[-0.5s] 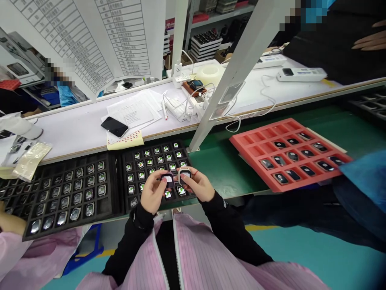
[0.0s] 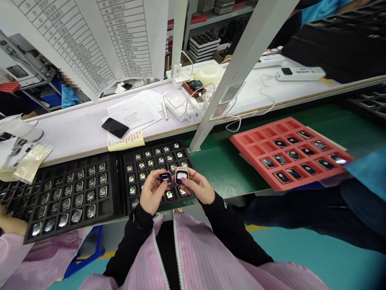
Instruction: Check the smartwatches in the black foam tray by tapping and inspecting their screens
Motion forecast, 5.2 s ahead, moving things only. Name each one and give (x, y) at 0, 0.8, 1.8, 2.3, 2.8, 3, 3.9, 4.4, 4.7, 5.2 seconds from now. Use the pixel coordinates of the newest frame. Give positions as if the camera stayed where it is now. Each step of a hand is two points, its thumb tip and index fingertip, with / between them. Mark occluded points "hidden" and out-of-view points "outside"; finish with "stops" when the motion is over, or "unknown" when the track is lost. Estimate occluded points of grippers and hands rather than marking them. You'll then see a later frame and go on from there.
purple smartwatch: (165, 177) (165, 181) (190, 170) (172, 160) (116, 179) (105, 190) (126, 183) (131, 176) (139, 170) (145, 167)
pale gold smartwatch: (182, 176) (188, 181) (227, 183) (209, 172) (154, 172) (145, 176) (157, 178) (162, 173) (168, 169) (173, 169)
left hand: (168, 181)/(165, 173) (170, 185)/(165, 173) (197, 180)/(191, 158) (179, 173)/(172, 144) (117, 186)/(116, 165) (105, 194)/(104, 173) (128, 187)/(126, 170) (137, 181)/(133, 164) (143, 174)/(140, 159) (150, 171)/(147, 155)
right hand: (179, 177)/(173, 169) (183, 182)/(181, 174) (240, 188)/(218, 160) (226, 176)/(195, 144) (157, 173)/(144, 154) (145, 185)/(133, 162) (154, 187)/(146, 167) (168, 169)/(155, 152) (175, 165)/(160, 150) (177, 167)/(164, 151)

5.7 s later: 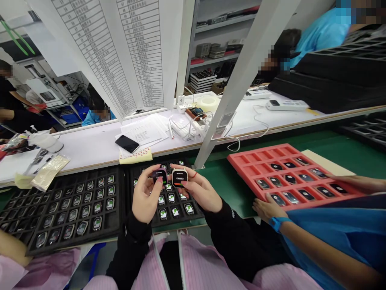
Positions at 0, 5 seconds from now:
right hand: (180, 181)/(170, 166) (231, 207)/(222, 204)

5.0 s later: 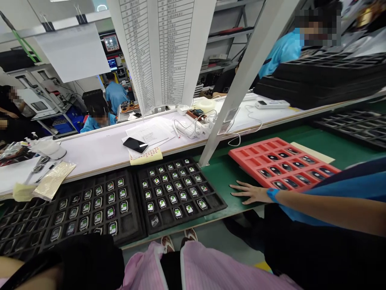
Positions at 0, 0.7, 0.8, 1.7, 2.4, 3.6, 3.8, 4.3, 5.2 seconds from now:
purple smartwatch: hidden (136, 221) (163, 188) (186, 164) (184, 145) (193, 139) (194, 141) (191, 148) (173, 177)
pale gold smartwatch: hidden hidden (240, 188) (200, 161) (199, 142) (209, 139) (209, 141) (206, 147) (200, 172)

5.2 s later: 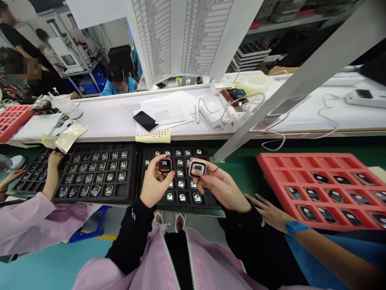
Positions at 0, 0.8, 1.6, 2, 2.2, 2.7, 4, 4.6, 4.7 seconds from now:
purple smartwatch: (165, 165) (160, 194) hidden hidden hidden (163, 196) hidden hidden hidden
pale gold smartwatch: (197, 168) (193, 185) (183, 178) (185, 177) (188, 178) (204, 112) (212, 154) (212, 161) (212, 161)
left hand: (173, 172)/(166, 157) (166, 201)/(160, 186) (188, 188)/(182, 167) (191, 190)/(186, 168) (193, 189)/(189, 169) (213, 125)/(208, 95) (213, 167)/(217, 138) (216, 175)/(216, 150) (216, 175)/(215, 149)
right hand: (199, 173)/(191, 160) (189, 194)/(189, 174) (187, 186)/(189, 173) (192, 181)/(189, 181) (205, 172)/(202, 173) (225, 177)/(219, 172) (251, 156)/(245, 161) (220, 161)/(224, 167) (221, 161)/(224, 167)

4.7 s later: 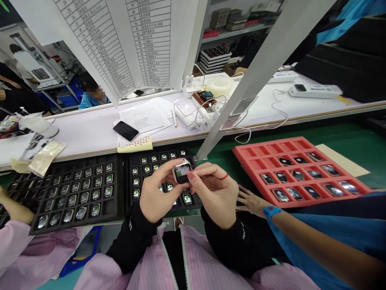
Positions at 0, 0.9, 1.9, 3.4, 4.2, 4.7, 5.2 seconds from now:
pale gold smartwatch: (182, 172) (181, 169) (177, 171) (183, 177) (197, 198) (201, 196) (200, 195)
left hand: (189, 185)/(184, 161) (187, 181)/(182, 158) (178, 180)/(178, 160) (190, 191)/(190, 164) (179, 213)/(175, 189) (162, 213)/(160, 205) (157, 207)/(153, 197)
right hand: (189, 173)/(193, 177) (186, 169)/(190, 174) (193, 170)/(189, 176) (191, 179)/(184, 166) (194, 204)/(195, 192) (202, 201)/(199, 193) (237, 197)/(230, 200)

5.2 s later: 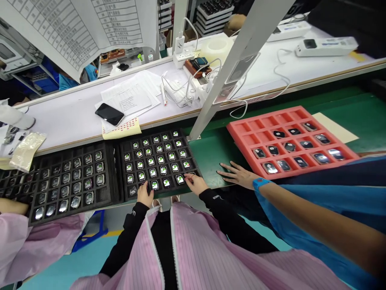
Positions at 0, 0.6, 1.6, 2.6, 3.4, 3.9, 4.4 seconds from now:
silver smartwatch with green display: (154, 185) (154, 185) (156, 184) (155, 173) (164, 175) (165, 178) (164, 175)
left hand: (151, 190)/(147, 181) (147, 192)/(142, 187) (159, 187)/(155, 181) (160, 181)/(153, 166) (162, 178)/(164, 162) stops
right hand: (226, 174)/(219, 178) (232, 177)/(224, 181) (239, 159)/(233, 170) (201, 165)/(194, 171) (179, 177)/(174, 167) (176, 179)/(174, 170) (176, 179)/(172, 168)

